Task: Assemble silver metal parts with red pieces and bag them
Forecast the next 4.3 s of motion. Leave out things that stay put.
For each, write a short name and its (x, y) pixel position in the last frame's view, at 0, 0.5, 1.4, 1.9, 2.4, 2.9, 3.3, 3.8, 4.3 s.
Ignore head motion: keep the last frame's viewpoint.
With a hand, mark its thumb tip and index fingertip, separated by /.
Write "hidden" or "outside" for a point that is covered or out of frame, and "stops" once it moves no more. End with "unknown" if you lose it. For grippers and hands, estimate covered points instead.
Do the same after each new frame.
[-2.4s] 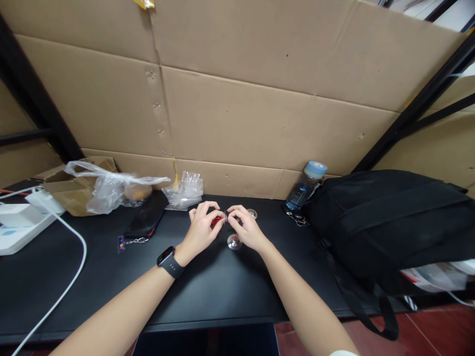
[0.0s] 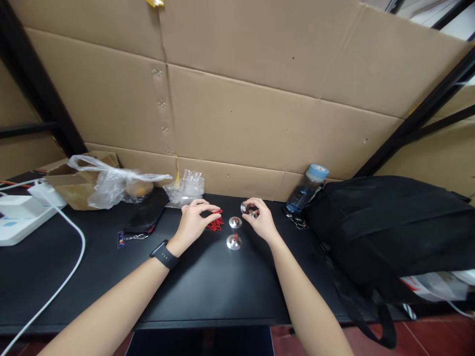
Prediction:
silver metal disc: (246, 208) (227, 214) (224, 218) (224, 219) (225, 219) (225, 219) (226, 220) (223, 222) (224, 226)
small red piece: (219, 212) (222, 215) (223, 219) (225, 219) (225, 220) hidden hidden hidden (223, 224)
left hand: (219, 214)/(219, 211) (221, 214)/(223, 217) (220, 217)/(222, 220) (220, 218)/(222, 221) (223, 220)/(223, 223) (221, 219)/(223, 222) (222, 223)/(228, 209) (224, 223)/(229, 218) (224, 222)/(223, 224)
right hand: (245, 215)/(244, 206) (226, 224)/(231, 211) (224, 225)/(226, 218) (227, 220)/(226, 221) (229, 219)/(228, 223) (229, 220)/(226, 223) (231, 221)/(230, 223) (232, 223)/(231, 224) (234, 242)/(232, 231)

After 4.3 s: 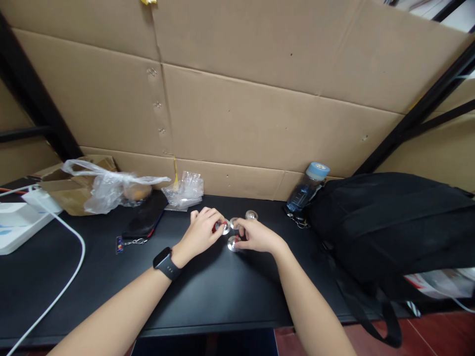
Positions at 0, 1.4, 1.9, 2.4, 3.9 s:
silver metal disc: (234, 243) (232, 215) (228, 221) (235, 214) (238, 212)
silver metal disc: (224, 228) (225, 216) (225, 221) (233, 214) (236, 211)
small red piece: (223, 226) (222, 216) (225, 215) (228, 215) (231, 212)
left hand: (224, 224)/(224, 226) (220, 216)/(218, 215) (224, 219)/(222, 219) (192, 204)/(189, 195) (205, 200)/(192, 188)
right hand: (235, 244)/(233, 233) (235, 217)/(236, 217) (229, 221)/(228, 210) (231, 223)/(233, 209) (235, 220)/(237, 206)

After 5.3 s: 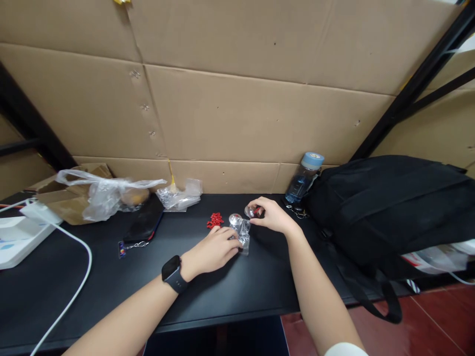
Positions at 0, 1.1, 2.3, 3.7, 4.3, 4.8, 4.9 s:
silver metal disc: (255, 211) (255, 237) (245, 240) (229, 230) stops
silver metal disc: (255, 213) (255, 239) (245, 242) (229, 232) stops
small clear plastic bag: (242, 236) (240, 235) (239, 239) (232, 243) (236, 241) (234, 226) (233, 229)
left hand: (238, 249)/(244, 249) (239, 262)/(250, 246) (234, 271)/(250, 259) (217, 257)/(233, 263) (226, 239)/(225, 238) (224, 231)/(221, 222) (224, 233)/(223, 226)
right hand: (251, 221)/(248, 208) (257, 252)/(255, 237) (251, 248)/(251, 235) (235, 234)/(234, 225) (241, 239)/(239, 235) (247, 232)/(247, 235) (246, 233)/(248, 238)

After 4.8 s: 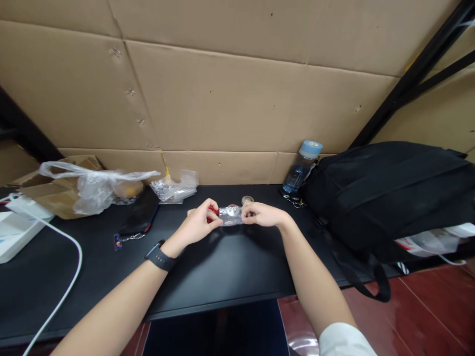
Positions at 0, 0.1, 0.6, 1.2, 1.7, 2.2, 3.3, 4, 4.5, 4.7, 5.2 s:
silver metal disc: (229, 217) (228, 220) (233, 222) (234, 216) (229, 208) (225, 206) (215, 195) (206, 190) stops
silver metal disc: (229, 218) (228, 221) (233, 223) (234, 218) (229, 209) (225, 207) (215, 196) (206, 190) stops
silver metal disc: (247, 201) (247, 201) (247, 201) (247, 201) hidden hidden hidden (247, 201) (247, 201) (248, 201) (234, 199)
small clear plastic bag: (231, 217) (231, 219) (233, 222) (233, 217) (229, 209) (224, 206) (214, 193) (204, 189) stops
left hand: (221, 221)/(218, 213) (221, 223)/(220, 217) (227, 230)/(228, 221) (225, 220)/(228, 216) (223, 213)/(223, 211) (217, 208)/(217, 208) (212, 199)/(208, 197) (210, 202)/(213, 202) (216, 213)/(216, 214) (215, 210)/(216, 211) (218, 205)/(217, 204)
right hand: (244, 222)/(244, 225) (243, 223)/(245, 228) (243, 230)/(237, 219) (238, 212)/(235, 213) (233, 204)/(234, 203) (231, 211)/(230, 202) (237, 199)/(238, 190) (248, 206)/(243, 196) (248, 206)/(244, 199) (250, 206)/(245, 197) (234, 207)/(232, 193)

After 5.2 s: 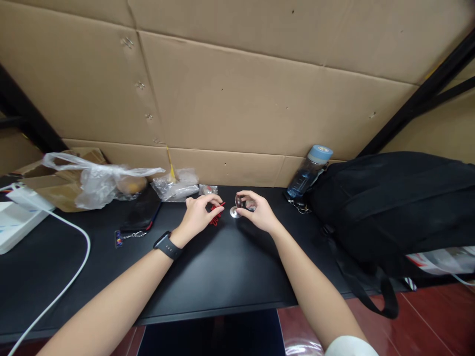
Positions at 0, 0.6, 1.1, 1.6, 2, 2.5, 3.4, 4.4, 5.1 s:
silver metal disc: (240, 202) (227, 205) (227, 206) (225, 207) (226, 209) (235, 222) (237, 231) stops
small clear plastic bag: hidden hidden hidden hidden hidden hidden (186, 185) (224, 190) (235, 191)
small red piece: (222, 204) (224, 205) (226, 205) (228, 205) (229, 210) (236, 219) (239, 230) stops
left hand: (223, 207)/(221, 206) (224, 205)/(225, 206) (221, 206)/(225, 205) (221, 205)/(223, 205) (223, 206)/(226, 201) (209, 201)/(216, 196) (179, 185)/(180, 187) (223, 199)/(227, 195) (233, 215)/(244, 210)
right hand: (239, 210)/(237, 195) (226, 217)/(229, 199) (226, 217)/(230, 203) (230, 209)/(229, 207) (232, 209)/(231, 211) (237, 217)/(238, 218) (242, 219)/(240, 218) (245, 215)/(242, 213) (242, 232)/(237, 232)

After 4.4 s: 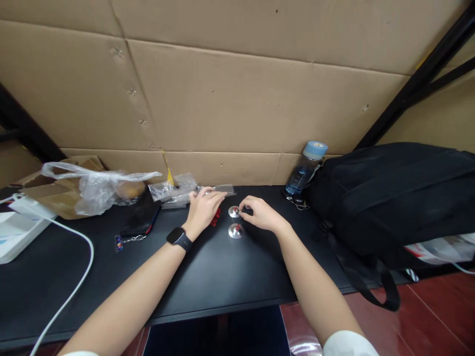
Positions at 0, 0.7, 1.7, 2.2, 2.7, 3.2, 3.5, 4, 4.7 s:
silver metal disc: (234, 212) hidden (219, 201) (224, 202) (226, 205) (251, 204) (248, 214) (252, 207) (248, 222)
silver metal disc: (236, 230) (237, 232) (244, 189) (228, 202) (229, 205) (250, 201) (247, 212) (253, 205) (250, 220)
small clear plastic bag: (222, 191) (233, 191) (233, 191) (233, 191) (233, 191) (233, 191) (233, 191) (237, 203) (233, 213)
small red piece: (237, 229) (238, 229) (247, 189) hidden hidden hidden hidden hidden hidden
left hand: (220, 199)/(224, 195) (231, 215)/(241, 209) (218, 199)/(219, 201) (221, 201)/(223, 203) (225, 203)/(226, 205) (228, 213)/(233, 201) (230, 214)/(234, 202) (234, 228)/(236, 218) (241, 241)/(246, 228)
right hand: (243, 214)/(239, 213) (240, 231)/(236, 231) (247, 194)/(245, 195) (232, 202)/(233, 203) (229, 206)/(229, 196) (244, 209)/(244, 200) (241, 222)/(238, 212) (250, 217)/(246, 206) (250, 229)/(247, 222)

